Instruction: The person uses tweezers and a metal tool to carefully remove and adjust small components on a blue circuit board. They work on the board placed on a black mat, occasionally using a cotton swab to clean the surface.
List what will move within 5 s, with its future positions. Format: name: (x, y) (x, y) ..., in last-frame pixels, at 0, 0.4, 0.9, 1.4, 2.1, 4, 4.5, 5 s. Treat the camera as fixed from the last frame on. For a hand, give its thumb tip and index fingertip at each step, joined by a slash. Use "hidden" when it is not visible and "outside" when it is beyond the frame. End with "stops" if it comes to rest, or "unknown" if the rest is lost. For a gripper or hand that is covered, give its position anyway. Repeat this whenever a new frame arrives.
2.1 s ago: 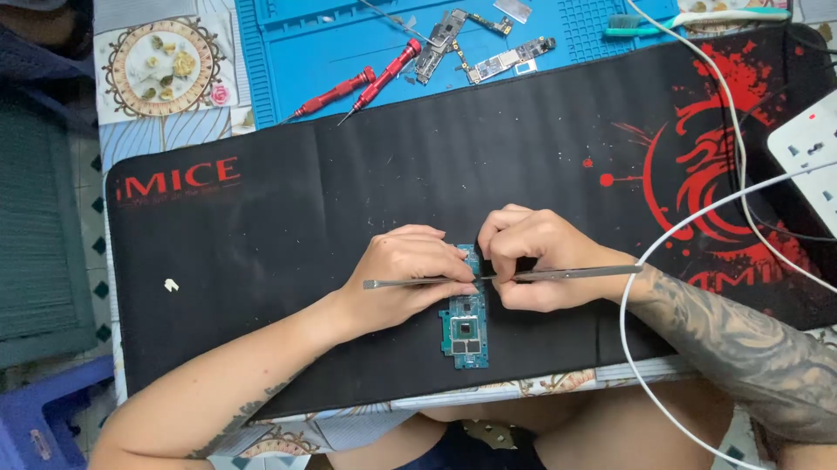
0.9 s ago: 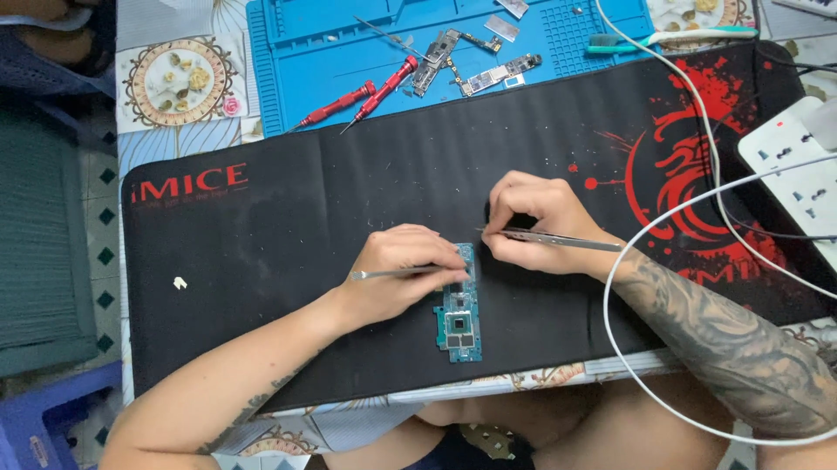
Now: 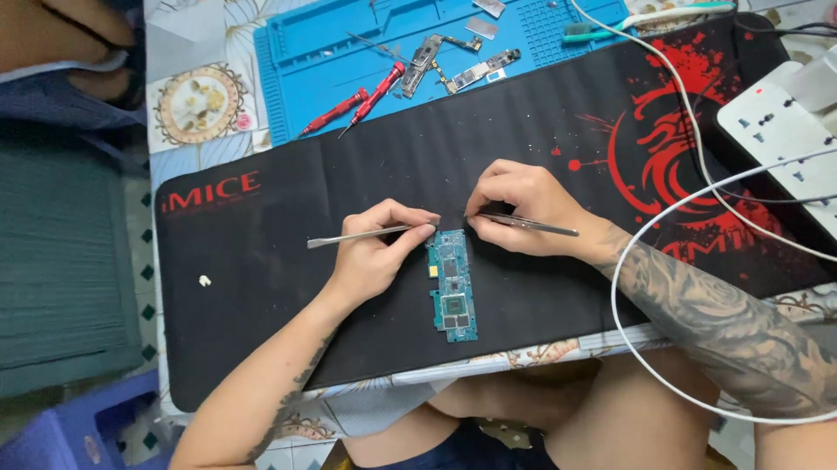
flat metal pry tool: (373, 234) (360, 216) (359, 193) (362, 209) (334, 196) (379, 255) (401, 250) (397, 252)
metal tweezers: (523, 223) (521, 226) (520, 230) (520, 230) (519, 237) hidden (494, 321) (495, 319)
left hand: (431, 227)/(430, 220) (417, 222)/(413, 216) (408, 215)/(397, 212) (412, 212)/(413, 211) (389, 197)/(413, 196) (431, 245)/(434, 247) (449, 253)/(449, 243) (450, 253)/(442, 241)
right hand: (477, 218)/(474, 220) (473, 220)/(470, 222) (471, 223)/(468, 225) (471, 224)/(468, 226) (471, 229)/(469, 230) (620, 468)/(571, 419) (473, 307)/(460, 289) (471, 307)/(462, 293)

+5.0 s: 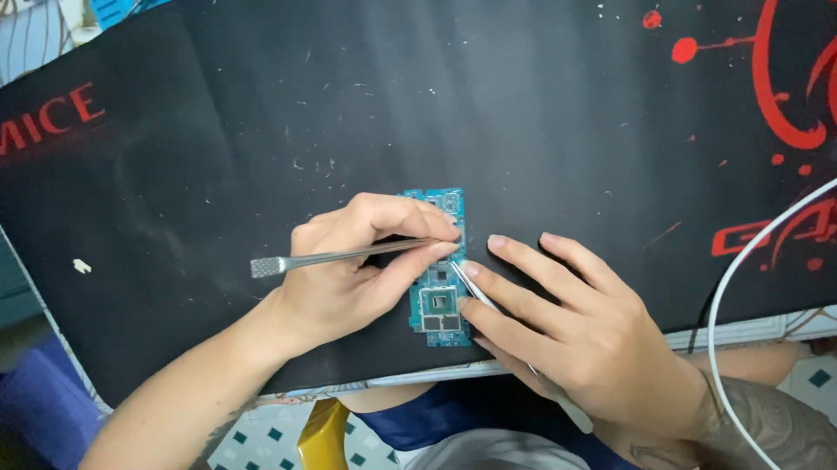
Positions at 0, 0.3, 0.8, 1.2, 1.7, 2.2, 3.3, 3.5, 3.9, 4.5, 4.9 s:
flat metal pry tool: (353, 253) (355, 259) (359, 285) (357, 267) (356, 268) (364, 277) (364, 274) (366, 282) (362, 271) stops
left hand: (445, 245)/(430, 230) (450, 244)/(428, 238) (448, 253)/(425, 267) (452, 251)/(424, 259) (451, 246)/(422, 259) (451, 254)/(426, 267) stops

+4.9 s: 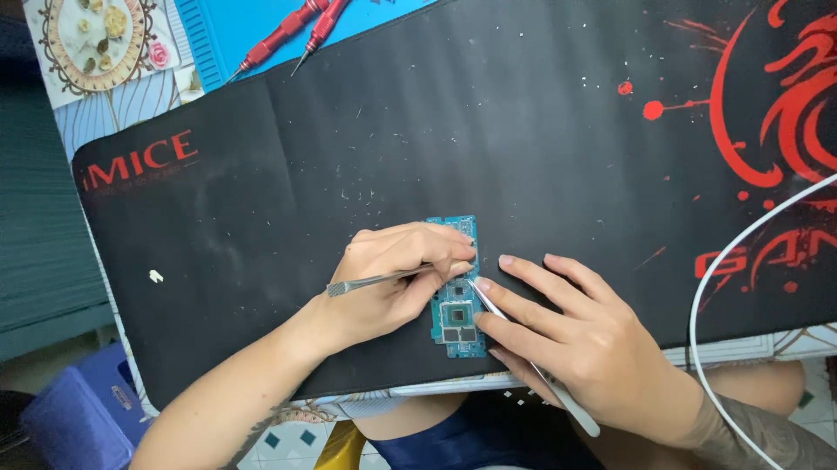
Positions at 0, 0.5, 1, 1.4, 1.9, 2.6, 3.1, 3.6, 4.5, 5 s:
flat metal pry tool: (396, 275) (395, 273) (393, 269) (392, 275) (404, 304) (394, 278) (387, 269) (392, 275) (391, 269) (400, 288)
left hand: (462, 264)/(442, 273) (461, 260)/(444, 271) (460, 257)/(438, 272) (463, 260)/(443, 270) (464, 269)/(459, 277) (468, 265)/(447, 275) (462, 256)/(447, 270) (470, 261)/(450, 270) stops

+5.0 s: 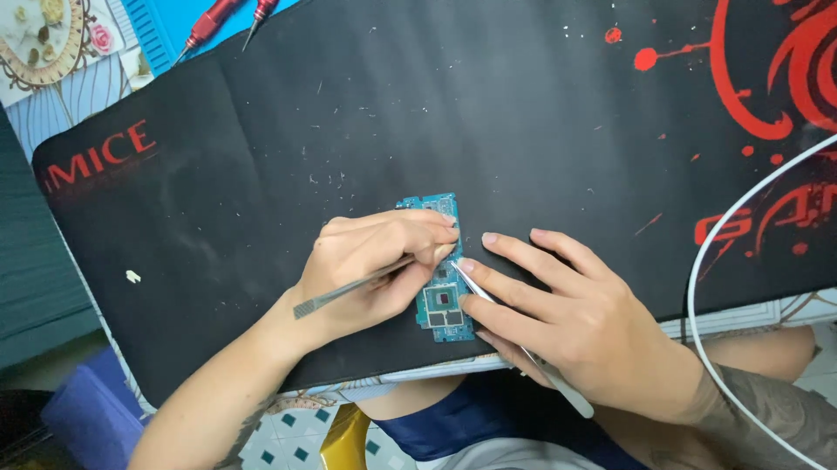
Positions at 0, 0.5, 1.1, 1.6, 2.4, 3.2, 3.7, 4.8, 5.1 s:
flat metal pry tool: (371, 278) (360, 265) (370, 277) (365, 265) (366, 268) (367, 270) (366, 268) (365, 268) (366, 275)
metal tweezers: (521, 343) (521, 341) (520, 342) (520, 342) (521, 342) (521, 342) (522, 342) (490, 332) (490, 331)
right hand: (480, 318)/(471, 301) (481, 317)/(470, 301) (478, 320)/(470, 300) (481, 318)/(470, 301) (480, 318)/(471, 301) (482, 319)/(468, 300) (481, 319)/(469, 300) (468, 292)/(487, 317) (469, 289)/(487, 315)

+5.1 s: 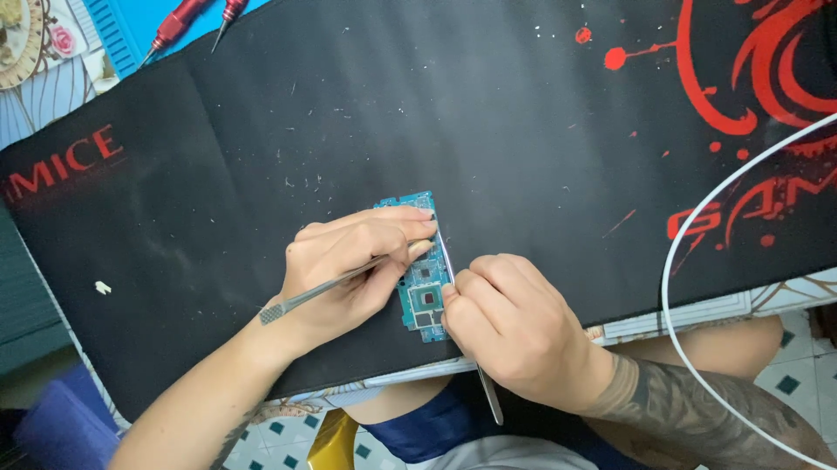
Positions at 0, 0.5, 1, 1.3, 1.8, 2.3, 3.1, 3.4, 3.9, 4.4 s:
flat metal pry tool: (343, 278) (350, 295) (343, 278) (345, 283) (345, 280) (347, 287) (342, 273) (344, 269) (322, 244) (293, 212)
metal tweezers: (469, 330) (469, 333) (472, 333) (471, 332) (468, 334) (470, 334) (469, 332) (472, 333) (473, 350) (464, 340)
left hand: (423, 247)/(402, 261) (424, 259)/(410, 266) (423, 253)/(402, 262) (418, 248)/(411, 252) (419, 252)/(399, 265) (421, 256)/(404, 262) (414, 245)/(400, 260) (418, 244)/(413, 248) (399, 242)/(378, 242) (381, 227)/(360, 224)
right hand: (447, 289)/(466, 315) (448, 289)/(467, 316) (451, 289)/(466, 312) (449, 290)/(463, 310) (446, 292)/(466, 315) (447, 290)/(465, 312) (447, 290)/(469, 315) (449, 293)/(466, 314) (441, 307)/(469, 330) (424, 296)/(404, 276)

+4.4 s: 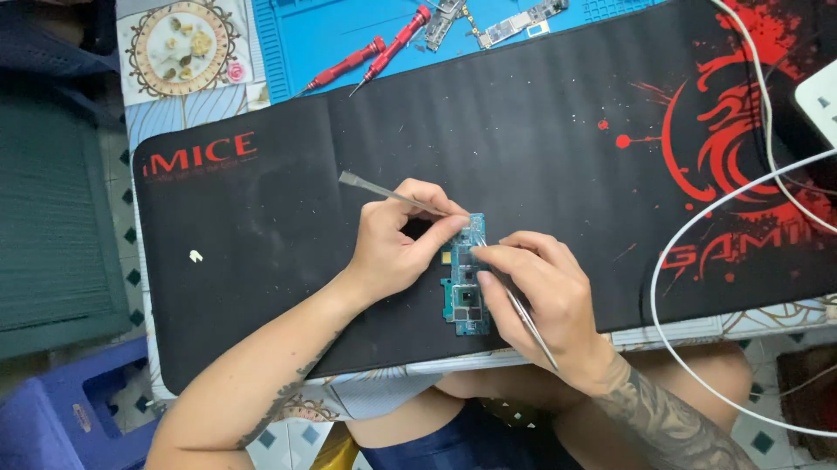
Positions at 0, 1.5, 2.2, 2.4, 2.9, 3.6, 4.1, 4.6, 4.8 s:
flat metal pry tool: (403, 198) (550, 333) (592, 296) (588, 301) (591, 287) (578, 318) (574, 325) (574, 318) (575, 312)
metal tweezers: (515, 305) (530, 322) (529, 287) (534, 300) (380, 273) (414, 291) (419, 296) stops
left hand: (462, 218)/(449, 213) (486, 270)/(499, 258) (464, 229)/(476, 224) (497, 288)/(490, 263) (450, 261)/(455, 262) (463, 281)/(473, 280) (467, 292)/(467, 293) stops
right hand: (487, 271)/(475, 254) (489, 312)/(482, 307) (554, 314)/(539, 299) (556, 318)/(538, 305) (541, 296)/(563, 292) (519, 316)/(547, 315) (512, 312)/(551, 324) (515, 312)/(550, 318) (515, 308)/(549, 316)

